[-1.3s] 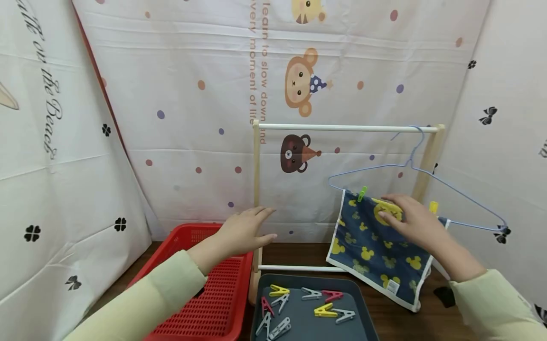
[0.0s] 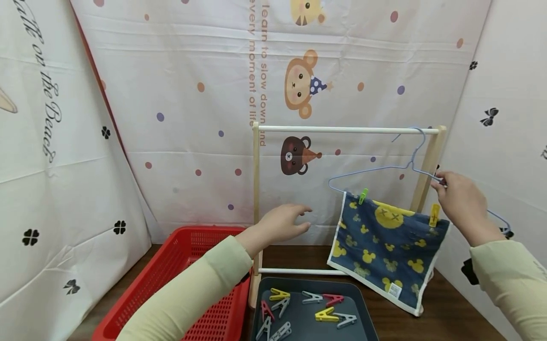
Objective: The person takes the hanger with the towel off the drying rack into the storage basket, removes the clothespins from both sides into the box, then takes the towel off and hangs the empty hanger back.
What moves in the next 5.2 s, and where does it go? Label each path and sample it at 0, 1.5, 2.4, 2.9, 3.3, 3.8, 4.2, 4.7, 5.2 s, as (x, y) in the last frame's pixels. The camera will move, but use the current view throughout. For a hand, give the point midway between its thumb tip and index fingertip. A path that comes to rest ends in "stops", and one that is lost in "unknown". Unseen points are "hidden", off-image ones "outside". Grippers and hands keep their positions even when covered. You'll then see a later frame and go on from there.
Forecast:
light blue wire hanger: (411, 167) (420, 147) (389, 163) (373, 176) (362, 183) (360, 180) (346, 181) (323, 172) (293, 166)
blue towel with yellow prints: (387, 249) (386, 233) (361, 260) (349, 267) (341, 278) (331, 277) (312, 281) (298, 268) (280, 266)
green clothespin: (362, 196) (364, 179) (333, 202) (319, 217) (309, 226) (303, 224) (286, 223) (266, 216) (238, 214)
yellow clothespin: (434, 215) (440, 200) (415, 218) (401, 228) (392, 233) (386, 234) (369, 237) (350, 226) (325, 221)
left hand: (313, 220) (307, 217) (294, 193) (299, 193) (303, 203) (298, 195) (282, 192) (257, 187) (228, 183)
right hand: (441, 181) (455, 162) (426, 177) (407, 190) (397, 197) (391, 197) (376, 201) (378, 202) (397, 209)

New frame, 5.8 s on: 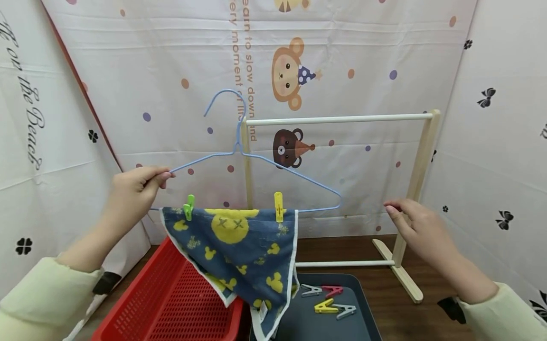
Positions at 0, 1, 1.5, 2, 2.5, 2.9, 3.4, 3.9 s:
light blue wire hanger: (238, 152) (174, 147) (181, 173) (193, 198) (200, 212) (204, 217) (204, 215) (201, 213)
blue towel with yellow prints: (241, 259) (179, 252) (172, 268) (179, 276) (183, 288) stops
green clothespin: (189, 207) (128, 205) (132, 221) (146, 240) (153, 255) stops
yellow clothespin: (279, 207) (222, 200) (218, 220) (225, 242) (229, 258) (231, 265) (232, 262) (228, 257)
left hand: (169, 175) (99, 171) (109, 190) (128, 215) (140, 231) (146, 237) stops
right hand: (391, 208) (386, 214) (382, 218) (366, 227) (335, 237) (286, 242) (239, 234) (239, 235)

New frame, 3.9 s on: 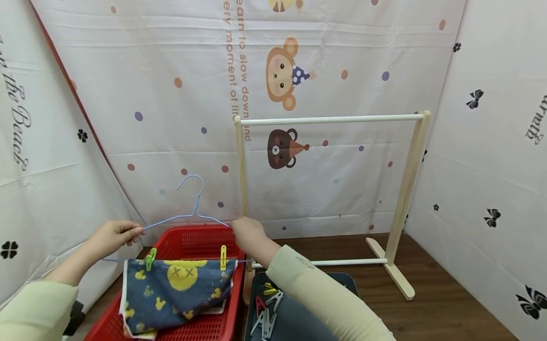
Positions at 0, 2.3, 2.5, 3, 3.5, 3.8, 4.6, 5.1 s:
light blue wire hanger: (195, 214) (201, 236) stops
left hand: (140, 236) (157, 255) (157, 256) (155, 263) (152, 271) (152, 270) (150, 270) (148, 268)
right hand: (233, 236) (225, 252) (228, 249) (250, 251) (289, 263) (303, 271) (319, 271) (321, 271)

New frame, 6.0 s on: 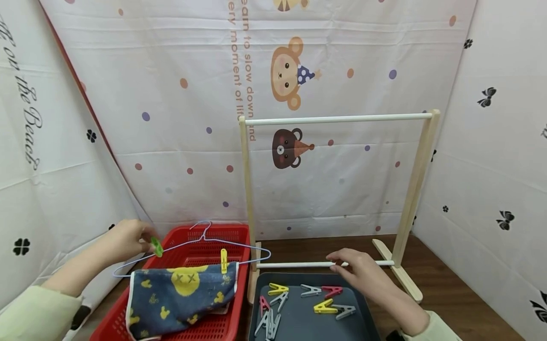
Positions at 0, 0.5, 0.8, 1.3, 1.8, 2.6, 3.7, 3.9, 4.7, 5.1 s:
green clothespin: (157, 247) (166, 241) (176, 242) (207, 243) (245, 249) (269, 244) (275, 236) (276, 237) (290, 251) (293, 276)
left hand: (154, 250) (165, 245) (178, 247) (211, 250) (247, 255) (271, 251) (277, 242) (277, 241) (246, 241) (234, 246)
right hand: (330, 268) (325, 266) (321, 263) (315, 257) (301, 253) (278, 253) (277, 242) (278, 242) (291, 256) (296, 281)

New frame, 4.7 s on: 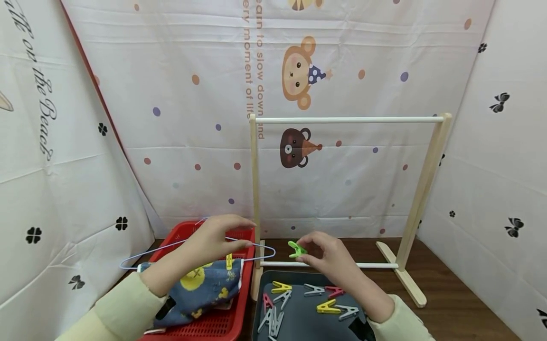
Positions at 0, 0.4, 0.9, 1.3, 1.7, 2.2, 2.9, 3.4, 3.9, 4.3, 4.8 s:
green clothespin: (297, 250) (300, 275) (304, 296) (302, 316) (303, 324) (305, 328) stops
left hand: (254, 239) (241, 243) (229, 245) (228, 244) (229, 248) (234, 252) (234, 257) stops
right hand: (298, 256) (302, 280) (305, 307) (304, 324) (305, 330) (306, 335) (307, 336) (307, 335) (310, 315) (312, 305) (310, 306)

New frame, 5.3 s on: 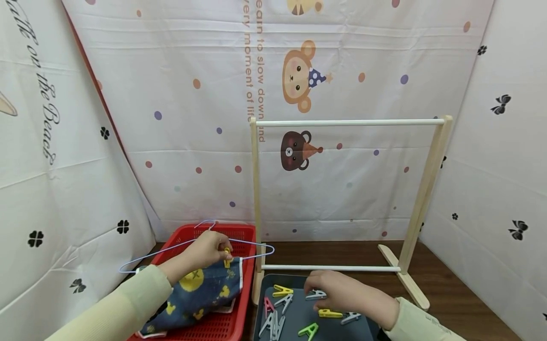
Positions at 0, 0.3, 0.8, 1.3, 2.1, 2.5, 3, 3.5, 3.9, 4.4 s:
yellow clothespin: (227, 258) (226, 254) (224, 251) (228, 245) (244, 242) (266, 246) (281, 241) (281, 245) (285, 266) (293, 293)
left hand: (232, 259) (230, 255) (228, 248) (231, 245) (251, 247) (271, 249) (286, 246) (283, 248) (258, 257) (231, 259)
right hand: (311, 310) (312, 309) (311, 309) (309, 288) (306, 263) (295, 257) (285, 250) (285, 253) (289, 274) (296, 299)

